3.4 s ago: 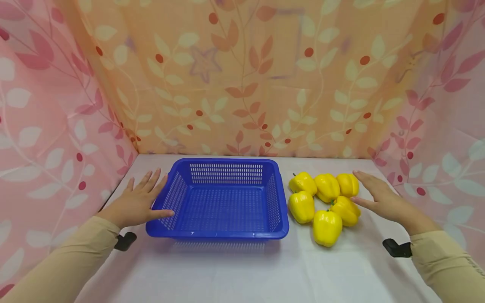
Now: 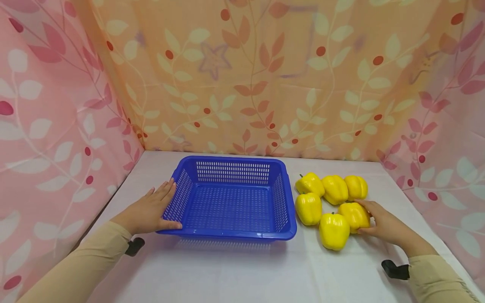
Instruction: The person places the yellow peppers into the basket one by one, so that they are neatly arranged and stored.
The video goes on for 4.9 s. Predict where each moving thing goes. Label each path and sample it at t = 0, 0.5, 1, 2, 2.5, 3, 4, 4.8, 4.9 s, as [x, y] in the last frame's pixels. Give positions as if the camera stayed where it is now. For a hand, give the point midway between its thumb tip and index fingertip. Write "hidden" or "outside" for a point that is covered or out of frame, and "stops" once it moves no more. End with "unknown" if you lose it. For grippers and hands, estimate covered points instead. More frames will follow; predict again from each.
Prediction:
yellow bell pepper: [354, 217] [355, 217] [356, 216] [357, 204] [356, 191] [343, 182] [307, 169] [270, 173] [266, 173]
right hand: [356, 218] [356, 217] [357, 217] [362, 205] [359, 192] [347, 182] [307, 169] [269, 173] [267, 173]

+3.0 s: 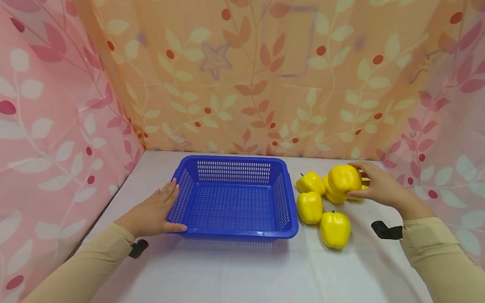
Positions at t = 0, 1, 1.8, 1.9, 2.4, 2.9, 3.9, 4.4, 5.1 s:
yellow bell pepper: [344, 181] [308, 168] [271, 172] [267, 172] [250, 172] [235, 172] [214, 175] [212, 182] [215, 188]
right hand: [348, 181] [308, 168] [271, 172] [268, 172] [250, 173] [235, 173] [214, 176] [212, 183] [214, 188]

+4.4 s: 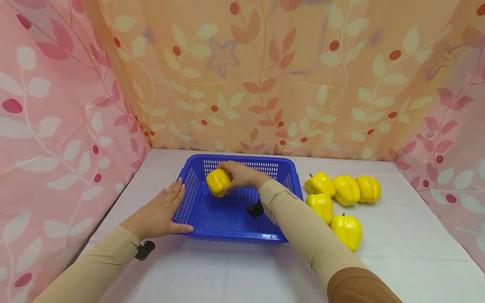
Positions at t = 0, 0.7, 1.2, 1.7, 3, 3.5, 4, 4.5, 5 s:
right hand: [218, 183] [220, 188] [220, 186] [218, 186] [220, 177] [224, 177] [235, 179] [256, 180] [280, 181]

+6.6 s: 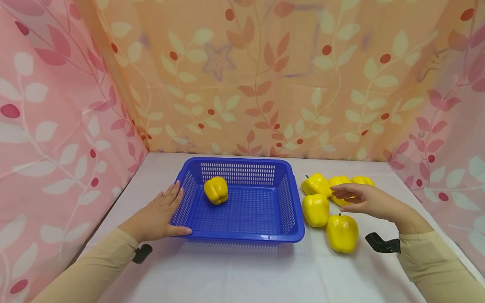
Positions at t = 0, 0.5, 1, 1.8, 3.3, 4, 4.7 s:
right hand: [336, 202] [342, 212] [343, 216] [341, 218] [346, 232] [348, 223] [346, 226]

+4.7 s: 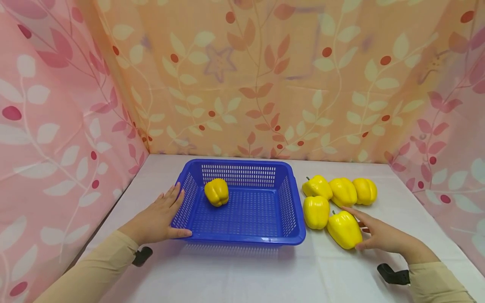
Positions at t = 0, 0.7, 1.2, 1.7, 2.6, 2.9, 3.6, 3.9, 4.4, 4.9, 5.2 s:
yellow bell pepper: [345, 230] [344, 229] [344, 227] [346, 226] [349, 211] [346, 206] [339, 196] [333, 191] [317, 184] [298, 179] [288, 178]
right hand: [348, 228] [348, 228] [348, 227] [350, 224] [354, 209] [352, 206] [343, 195] [337, 190] [321, 182] [300, 176] [287, 176]

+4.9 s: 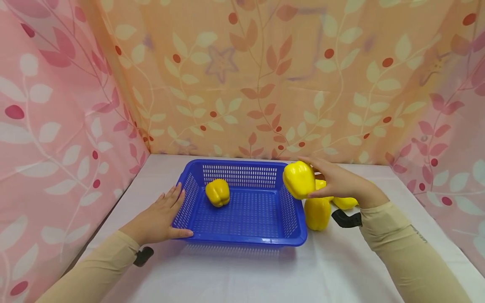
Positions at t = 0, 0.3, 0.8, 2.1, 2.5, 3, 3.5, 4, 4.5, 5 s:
yellow bell pepper: [299, 179] [290, 179] [276, 177] [247, 176] [242, 179] [240, 182] [238, 186] [239, 189] [239, 192] [237, 194]
right hand: [301, 177] [289, 177] [276, 174] [247, 174] [242, 176] [240, 180] [238, 183] [239, 187] [238, 191] [237, 194]

